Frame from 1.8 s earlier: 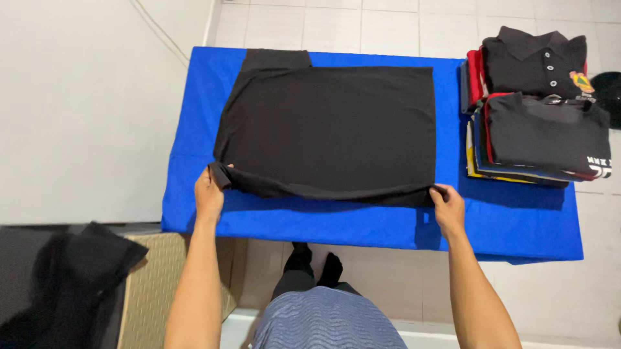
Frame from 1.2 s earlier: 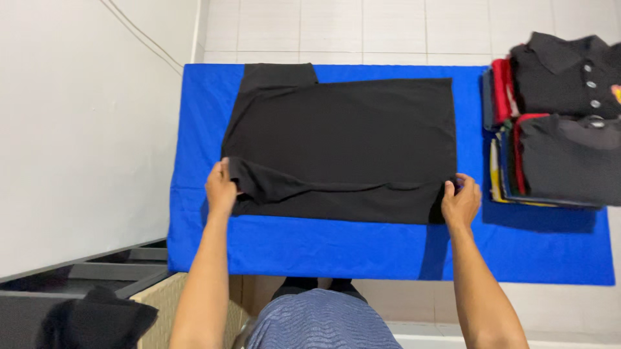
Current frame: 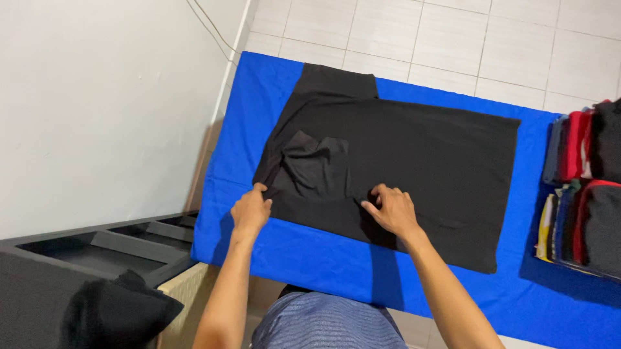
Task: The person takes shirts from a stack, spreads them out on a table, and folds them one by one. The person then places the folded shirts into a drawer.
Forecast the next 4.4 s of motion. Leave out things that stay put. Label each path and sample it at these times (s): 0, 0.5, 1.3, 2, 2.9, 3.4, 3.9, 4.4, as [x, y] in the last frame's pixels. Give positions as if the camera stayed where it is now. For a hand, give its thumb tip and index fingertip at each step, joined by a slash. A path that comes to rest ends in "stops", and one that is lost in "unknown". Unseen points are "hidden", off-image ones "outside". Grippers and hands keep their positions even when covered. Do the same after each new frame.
black crew-neck T-shirt: [385, 176] [394, 180] [406, 175] [396, 178] [381, 176] [386, 167] [387, 166] [383, 176]
left hand: [269, 202]/[262, 188] [270, 209]/[265, 193] [385, 241]/[385, 212] [337, 228]/[319, 202] [282, 162]/[282, 152] [294, 128]/[290, 123] [287, 140]/[287, 136] [272, 199]/[273, 188]
right hand: [365, 202]/[376, 192] [418, 214]/[421, 209] [483, 230]/[495, 226] [444, 242]/[459, 218] [337, 147]/[353, 125] [342, 143]/[351, 136] [342, 157]/[350, 156] [326, 220]/[325, 212]

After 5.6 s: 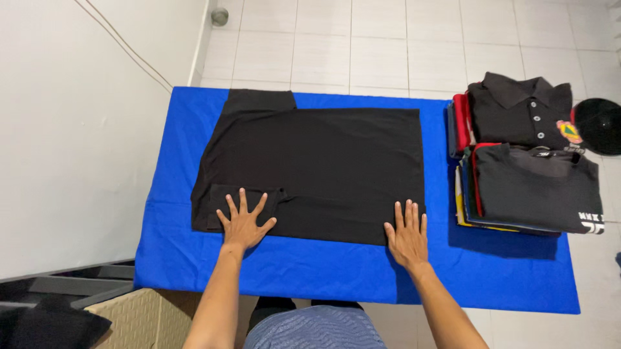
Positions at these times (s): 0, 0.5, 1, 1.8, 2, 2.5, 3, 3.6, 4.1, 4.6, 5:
black crew-neck T-shirt: [312, 174] [312, 174] [312, 174] [319, 176] [318, 180] [318, 186] [317, 185] stops
left hand: [276, 220]/[264, 194] [257, 167]/[257, 154] [259, 104]/[269, 88] [264, 117]/[268, 114] [255, 132]/[268, 115] [244, 148]/[258, 134] [245, 152]/[256, 142] [265, 172]/[269, 154] [306, 160]/[307, 157] [319, 167]/[321, 165] [251, 135]/[248, 133]
right hand: [387, 224]/[399, 203] [393, 179]/[399, 153] [392, 120]/[386, 99] [395, 145]/[398, 135] [401, 149]/[399, 138] [414, 166]/[412, 159] [418, 170]/[413, 165] [370, 173]/[370, 165] [349, 161]/[350, 161] [351, 167]/[354, 162] [398, 166]/[406, 161]

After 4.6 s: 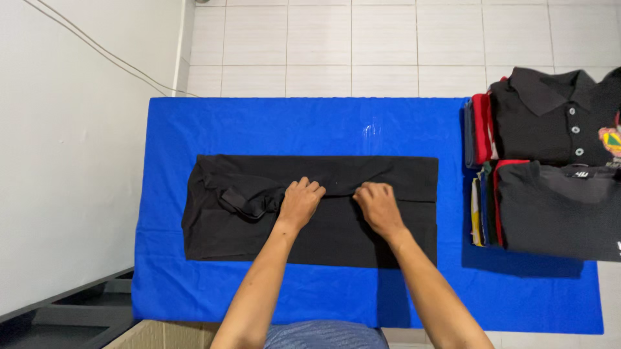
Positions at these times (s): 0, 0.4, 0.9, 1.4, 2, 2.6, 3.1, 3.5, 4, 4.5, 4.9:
left hand: [318, 194]/[320, 192] [236, 165]/[233, 161] [209, 148]/[204, 155] [220, 163]/[210, 149] [219, 181]/[191, 155] [206, 203]/[202, 196] [207, 223]/[207, 212] [206, 249]/[213, 236] [199, 191]/[191, 178] [206, 165]/[190, 154] [208, 170]/[193, 155]
right hand: [355, 197]/[358, 190] [409, 189]/[418, 183] [424, 188]/[437, 190] [423, 187]/[422, 191] [400, 180]/[412, 164] [263, 207]/[247, 183] [253, 235]/[247, 226] [265, 244]/[254, 237] [257, 199]/[261, 192] [260, 171]/[268, 159] [354, 205]/[352, 189]

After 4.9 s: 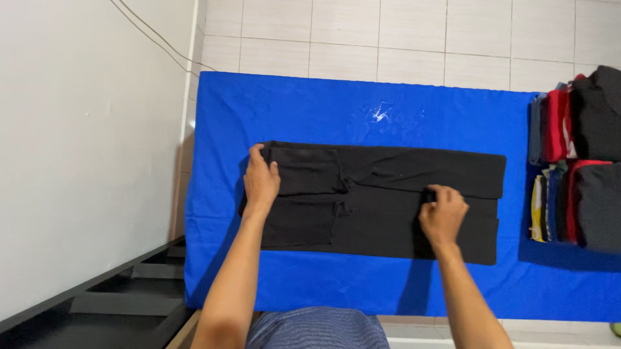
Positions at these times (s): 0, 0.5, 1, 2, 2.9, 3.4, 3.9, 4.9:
black crew-neck T-shirt: [375, 201] [374, 205] [370, 206] [376, 209] [370, 203] [370, 203] [384, 214] [361, 207]
left hand: [275, 163]/[259, 146] [274, 173]/[247, 157] [287, 183]/[290, 174] [289, 185]/[279, 168] [348, 186]/[337, 155] [529, 180]/[540, 161] [551, 180]/[553, 171] [362, 165]/[376, 158]
right hand: [432, 204]/[431, 187] [481, 206]/[485, 203] [492, 201]/[508, 197] [499, 204]/[529, 194] [493, 213]/[518, 203] [518, 226]/[531, 231] [548, 234]/[543, 237] [367, 227]/[372, 231]

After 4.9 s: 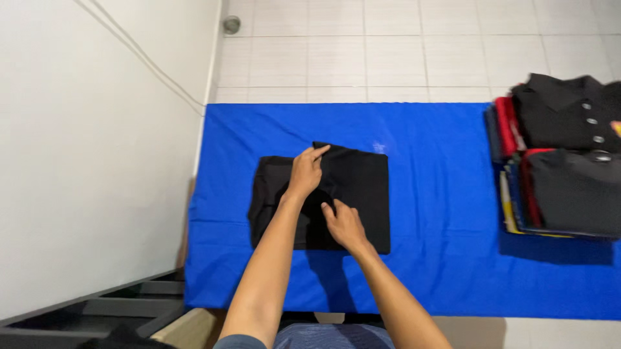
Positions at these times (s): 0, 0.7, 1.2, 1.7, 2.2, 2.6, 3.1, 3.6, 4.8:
black crew-neck T-shirt: [330, 200] [303, 204] [301, 204] [301, 204] [301, 204] [300, 205] [278, 202] [274, 202] [302, 183]
left hand: [318, 155]/[328, 148] [251, 187]/[253, 163] [274, 201]/[263, 181] [280, 209]/[272, 187] [341, 184]/[331, 185] [358, 169]/[349, 170] [307, 153]/[303, 155] [242, 169]/[242, 166] [275, 161]/[283, 137]
right hand: [324, 202]/[332, 209] [240, 224]/[248, 226] [306, 198]/[316, 176] [332, 180]/[347, 160] [353, 227]/[362, 205] [353, 233]/[364, 231] [298, 231]/[303, 222] [239, 241]/[245, 226] [315, 205]/[325, 196]

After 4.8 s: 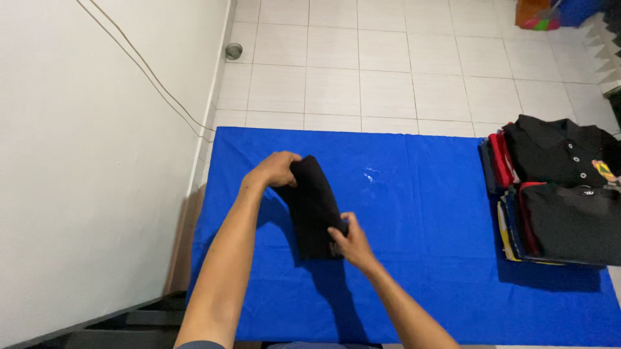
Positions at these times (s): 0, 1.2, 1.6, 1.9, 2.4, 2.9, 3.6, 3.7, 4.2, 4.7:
black crew-neck T-shirt: [313, 208] [352, 221] [347, 224] [362, 221] [456, 222] [617, 231] [582, 224] [584, 225] [579, 223] [579, 223]
left hand: [294, 186]/[302, 163] [313, 201]/[302, 197] [324, 212]/[310, 220] [333, 206]/[334, 208] [439, 221]/[436, 216] [601, 215]/[590, 214] [584, 215]/[543, 203] [587, 215]/[549, 201] outside/[620, 196] outside/[602, 194]
right hand: [330, 230]/[339, 221] [388, 196]/[395, 192] [375, 215]/[393, 211] [401, 214]/[397, 207] [511, 215]/[515, 204] outside outside outside outside outside

